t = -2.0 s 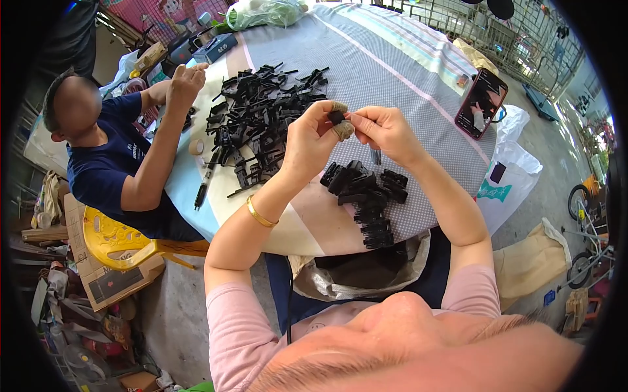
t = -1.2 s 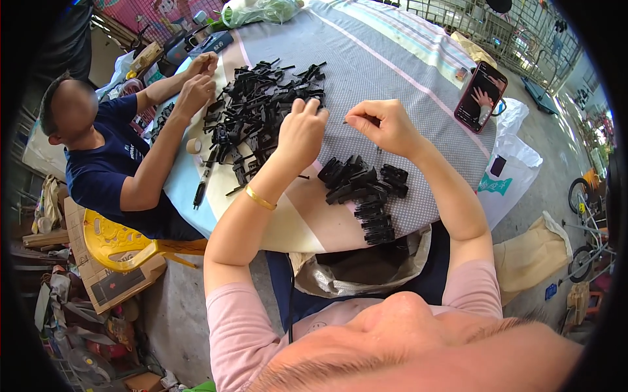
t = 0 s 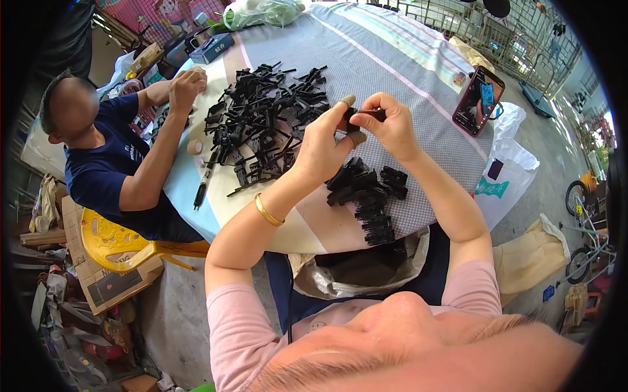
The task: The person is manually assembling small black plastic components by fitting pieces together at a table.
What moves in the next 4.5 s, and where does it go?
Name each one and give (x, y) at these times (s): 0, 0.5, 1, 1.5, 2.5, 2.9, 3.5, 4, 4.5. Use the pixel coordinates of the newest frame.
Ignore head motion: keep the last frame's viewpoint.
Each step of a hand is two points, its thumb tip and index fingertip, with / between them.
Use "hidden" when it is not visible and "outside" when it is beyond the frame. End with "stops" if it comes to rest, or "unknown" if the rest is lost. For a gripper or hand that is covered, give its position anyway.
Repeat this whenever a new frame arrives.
small metal trimming blade: (369, 114) (351, 115) (353, 116) (368, 113) (350, 119) (350, 120) (351, 120) (368, 102) (365, 109)
black plastic component: (353, 119) (342, 114) (341, 113) (346, 120) (340, 120) (338, 124) (368, 157) hidden hidden
left hand: (351, 136)/(348, 96) (342, 121)/(338, 109) (345, 121)/(341, 111) (339, 122)/(344, 99) (348, 127)/(340, 115) (343, 125)/(339, 113) (361, 166)/(374, 151) (351, 134)/(341, 93) (342, 139)/(328, 91)
right hand: (352, 117)/(361, 112) (354, 114)/(350, 120) (352, 116)/(348, 121) (355, 121)/(359, 114) (351, 117)/(344, 126) (352, 116)/(343, 125) (356, 123)/(354, 120) (368, 105)/(360, 97) (358, 114)/(353, 103)

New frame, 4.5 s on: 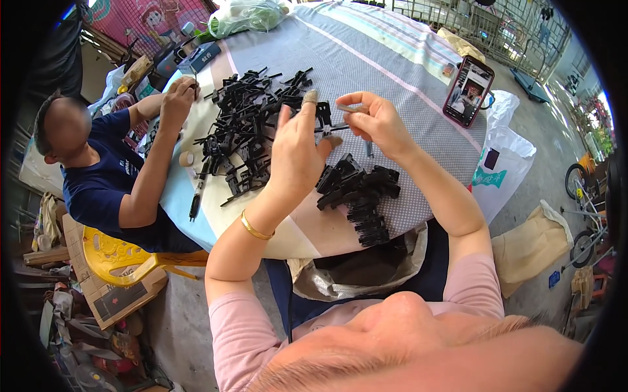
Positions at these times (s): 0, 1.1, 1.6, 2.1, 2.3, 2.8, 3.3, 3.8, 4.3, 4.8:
small metal trimming blade: (349, 109) (336, 120) (347, 112) (347, 120) (340, 120) (334, 124) (343, 120) (343, 120) (345, 125) (338, 120)
black plastic component: (324, 118) (322, 118) (308, 110) (332, 123) (327, 118) (322, 125) (367, 176) hidden hidden hidden
black plastic component: hidden hidden hidden hidden hidden hidden hidden (324, 110) (329, 122) (329, 117)
left hand: (329, 141)/(310, 94) (325, 127)/(321, 117) (301, 105)/(307, 90) (337, 139)/(338, 108) (335, 133)/(331, 108) (332, 131)/(325, 118) (361, 189)/(367, 156) (332, 142)/(335, 100) (337, 137)/(331, 100) (339, 134)/(332, 104)
right hand: (343, 115)/(337, 104) (336, 121)/(333, 131) (338, 121)/(339, 117) (334, 127)/(337, 115) (342, 113)/(334, 119) (337, 119)/(329, 128) (346, 131)/(344, 118) (342, 126)/(349, 125) (337, 135)/(344, 131) (343, 115)/(330, 115)

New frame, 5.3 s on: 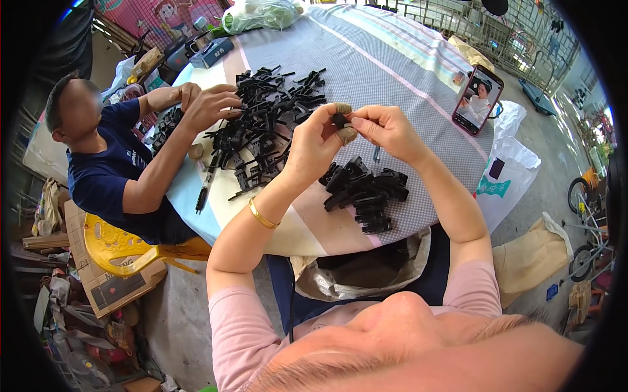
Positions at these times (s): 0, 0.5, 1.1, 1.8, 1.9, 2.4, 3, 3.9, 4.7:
small metal trimming blade: (349, 123) (350, 125) (369, 118) (355, 121) (352, 123) (348, 125) (351, 120) (360, 115) (370, 120)
black plastic component: (339, 121) (336, 125) (356, 138) (344, 117) (343, 118) (337, 121) hidden hidden hidden
black plastic component: hidden hidden hidden hidden hidden hidden hidden (342, 117) (354, 129)
left hand: (350, 131)/(345, 110) (342, 129)/(338, 109) (342, 171)/(349, 108) (351, 132)/(339, 115) (349, 131)/(338, 110) (343, 130)/(337, 119) (325, 131)/(321, 121) (342, 125)/(341, 115) (350, 139)/(348, 127)
right hand: (353, 120)/(345, 123) (350, 122)/(341, 128) (361, 130)/(355, 121) (362, 118)/(358, 122) (357, 122)/(356, 126) (351, 125)/(350, 133) (355, 116)/(358, 118) (350, 128)/(348, 110) (355, 126)/(351, 123)

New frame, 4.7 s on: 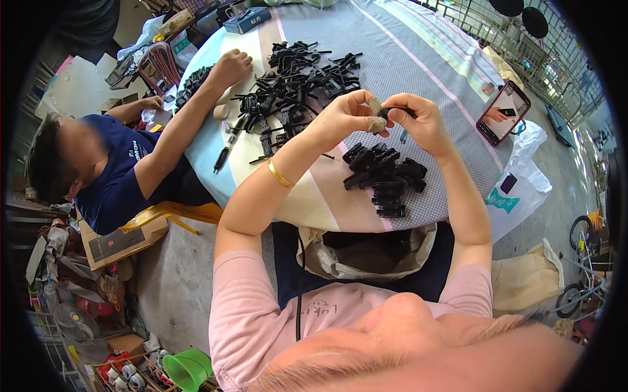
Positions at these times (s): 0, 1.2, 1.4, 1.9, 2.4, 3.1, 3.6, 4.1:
small metal trimming blade: (402, 110) (386, 107) (388, 97) (403, 106) (390, 107) (386, 109) hidden hidden
black plastic component: (386, 116) (375, 104) (377, 89) (383, 109) (379, 103) (375, 108) (375, 122) (377, 127)
left hand: (380, 124)/(379, 112) (380, 114)/(375, 106) (376, 99)/(371, 88) (376, 105)/(383, 90) (383, 118)/(381, 97) (380, 114)/(375, 100) (381, 129)/(381, 111) (384, 135)/(383, 118)
right hand: (387, 112)/(383, 109) (386, 109)/(383, 117) (387, 105)/(388, 103) (391, 113)/(396, 104) (392, 105)/(385, 107) (386, 107)/(379, 112) (424, 106)/(428, 107) (485, 137)/(500, 137)

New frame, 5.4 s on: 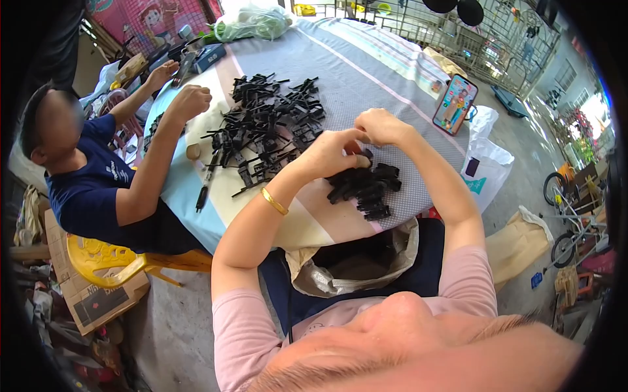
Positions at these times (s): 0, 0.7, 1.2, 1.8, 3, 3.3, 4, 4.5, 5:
small metal trimming blade: hidden (367, 79) (356, 99) (352, 103) (347, 111) (344, 115) (347, 113) (359, 112) (351, 110)
black plastic component: hidden hidden (325, 118) (339, 113) (333, 111) (334, 112) (342, 120) (358, 126) (341, 111)
left hand: (361, 161)/(364, 139) (312, 138)/(320, 129) (325, 135)/(329, 128) (330, 114)/(331, 105) (339, 120)/(335, 105) (338, 122)/(333, 107) (344, 131)/(332, 97) (351, 138)/(348, 121) (341, 122)/(337, 115)
right hand: (364, 140)/(363, 134) (366, 85)/(364, 82) (356, 100)/(352, 98) (347, 107)/(340, 109) (352, 110)/(343, 110) (347, 115)/(341, 117) (343, 126)/(344, 112) (359, 117)/(353, 111) (357, 111)/(350, 112)

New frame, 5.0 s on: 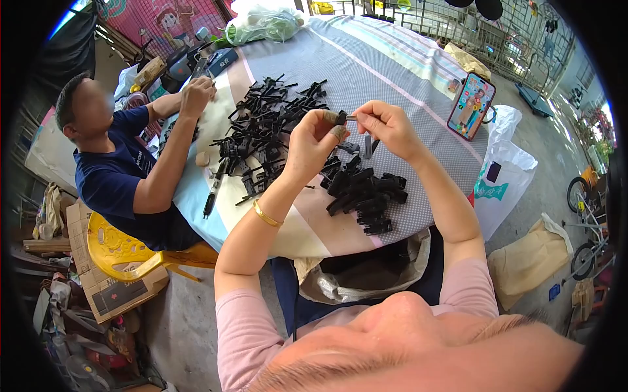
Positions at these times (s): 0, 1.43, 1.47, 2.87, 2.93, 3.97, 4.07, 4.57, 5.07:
small metal trimming blade: (351, 118) (352, 129) (350, 132) (349, 119) (349, 121) (344, 127) (344, 127) (363, 112) (347, 137)
black plastic component: hidden (339, 133) (338, 136) (322, 109) (319, 112) (335, 124) (334, 126) (354, 157) hidden
black plastic component: hidden (352, 151) (352, 151) (352, 151) (352, 151) (352, 151) (352, 151) (340, 138) (331, 127)
left hand: (341, 131)/(338, 123) (324, 119)/(338, 123) (325, 122)/(341, 126) (321, 114)/(321, 106) (309, 109)/(315, 102) (344, 134)/(340, 118) (343, 134)/(337, 119) (344, 154)/(347, 125) (325, 143)/(333, 117)
right hand: (357, 118)/(351, 119) (350, 139)/(346, 125) (350, 142)/(345, 128) (345, 130)/(346, 123) (346, 133)/(349, 122) (348, 125)/(340, 130) (347, 126)/(340, 131) (365, 110)/(357, 115) (342, 152)/(339, 137)

